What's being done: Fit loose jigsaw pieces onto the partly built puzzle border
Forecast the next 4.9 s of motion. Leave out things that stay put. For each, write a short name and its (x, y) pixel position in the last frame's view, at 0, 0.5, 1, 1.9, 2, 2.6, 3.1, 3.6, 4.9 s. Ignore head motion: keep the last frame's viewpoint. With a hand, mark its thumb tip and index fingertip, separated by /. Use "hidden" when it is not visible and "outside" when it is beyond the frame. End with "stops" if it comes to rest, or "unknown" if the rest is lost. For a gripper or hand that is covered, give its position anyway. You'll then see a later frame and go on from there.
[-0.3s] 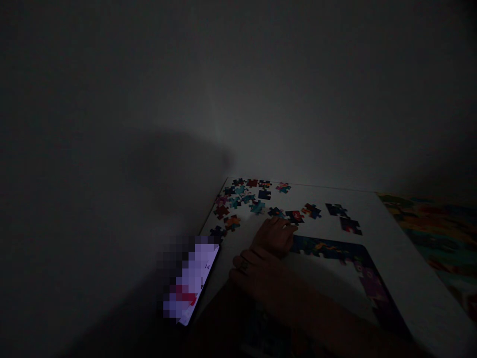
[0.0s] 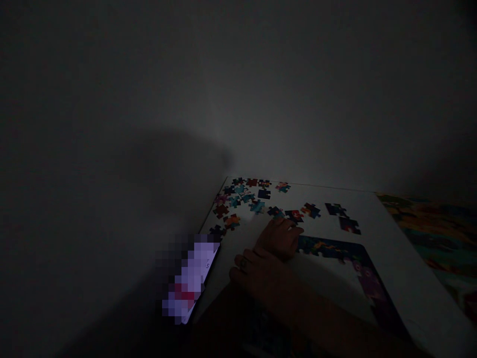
right hand: (240, 281)/(231, 279) (241, 278)/(232, 279) (241, 284)/(229, 285) (273, 242)/(263, 239) (291, 224)/(281, 223) (321, 212)/(316, 204) (338, 212)/(331, 206) (348, 214)/(343, 210) (345, 214)/(343, 211)

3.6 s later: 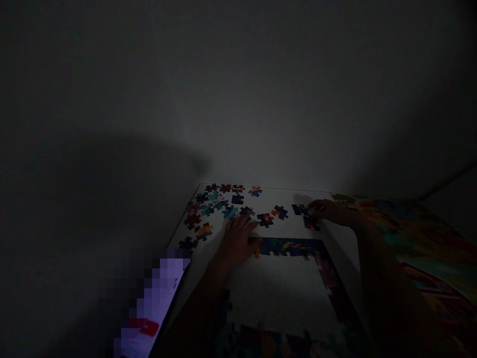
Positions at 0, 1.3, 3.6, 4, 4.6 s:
navy jigsaw piece with orange tip: (187, 244) (187, 244) (223, 239) (218, 230) (217, 232)
left hand: (259, 239)/(257, 224) (236, 230)/(221, 219) (221, 244)/(224, 233) (218, 240)/(221, 233) (214, 241)/(222, 234)

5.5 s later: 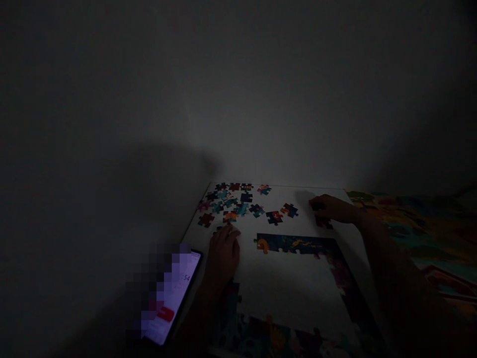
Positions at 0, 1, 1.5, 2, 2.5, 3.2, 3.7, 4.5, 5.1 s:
navy jigsaw piece with orange tip: (221, 232) (207, 236) stops
left hand: (232, 241)/(239, 234) (234, 237)/(228, 223) (234, 236)/(226, 223) (244, 243)/(252, 236) (249, 248)/(255, 238) (249, 251)/(257, 240) (249, 250)/(255, 239) (246, 246)/(254, 237) (244, 245)/(253, 241)
right hand: (315, 212)/(308, 205) (313, 212)/(309, 206) (317, 205)/(312, 205) (326, 200)/(322, 197) (330, 197)/(326, 195) (328, 199)/(323, 196) (325, 199)/(322, 197) (295, 207)/(295, 202) (288, 212)/(288, 204)

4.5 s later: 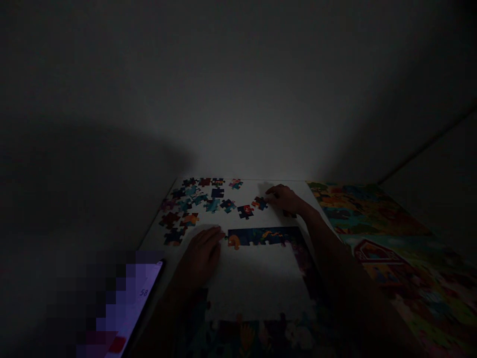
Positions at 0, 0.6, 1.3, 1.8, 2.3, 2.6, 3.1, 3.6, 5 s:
left hand: (216, 245)/(225, 234) (214, 244)/(224, 239) (213, 247)/(224, 240) (214, 247)/(224, 240) (213, 246)/(222, 238) (209, 240)/(212, 228) (210, 241)/(212, 228) (212, 245)/(218, 233) (205, 245)/(218, 232)
right hand: (265, 200)/(266, 195) (259, 205)/(259, 197) (262, 205)/(259, 197) (262, 205)/(259, 197) (261, 205)/(260, 197) (261, 205)/(259, 198) (261, 203)/(258, 201) (261, 203)/(258, 200) (226, 191)/(220, 190)

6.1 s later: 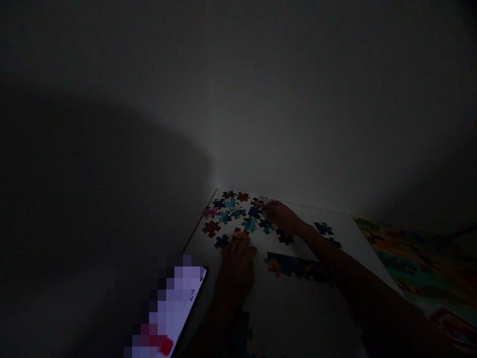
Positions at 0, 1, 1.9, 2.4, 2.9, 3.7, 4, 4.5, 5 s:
dark red jigsaw piece: (242, 197) (242, 197) (242, 199) (249, 203) stops
right hand: (267, 213)/(260, 211) (260, 204)/(257, 204) (238, 208)/(234, 207) (248, 218)/(242, 214) (291, 234)/(283, 227) (339, 249)/(335, 239) (341, 250)/(337, 236) (345, 254)/(337, 236) (339, 237)/(336, 229)

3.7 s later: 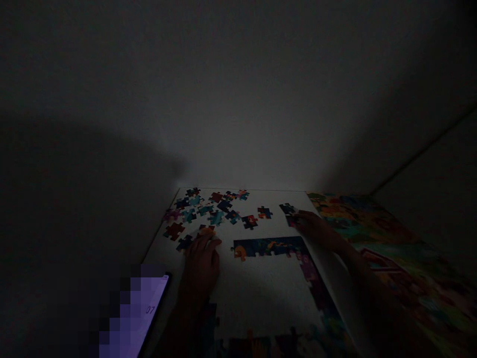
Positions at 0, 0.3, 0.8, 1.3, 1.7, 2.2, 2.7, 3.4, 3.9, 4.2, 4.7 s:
left hand: (211, 251)/(219, 242) (211, 249)/(218, 242) (210, 250)/(217, 242) (212, 249)/(218, 243) (215, 253)/(225, 245) (217, 258)/(229, 249) (214, 254)/(225, 245) (215, 244)/(226, 237) (226, 223)/(229, 215) (231, 226)/(232, 218) (231, 227)/(234, 223)
right hand: (296, 224)/(293, 215) (297, 224)/(295, 213) (300, 227)/(294, 213) (296, 213)/(294, 207) (292, 214)/(292, 207) (293, 214)/(293, 207) (293, 214)/(292, 208) (298, 214)/(292, 210) (300, 214)/(293, 210) stops

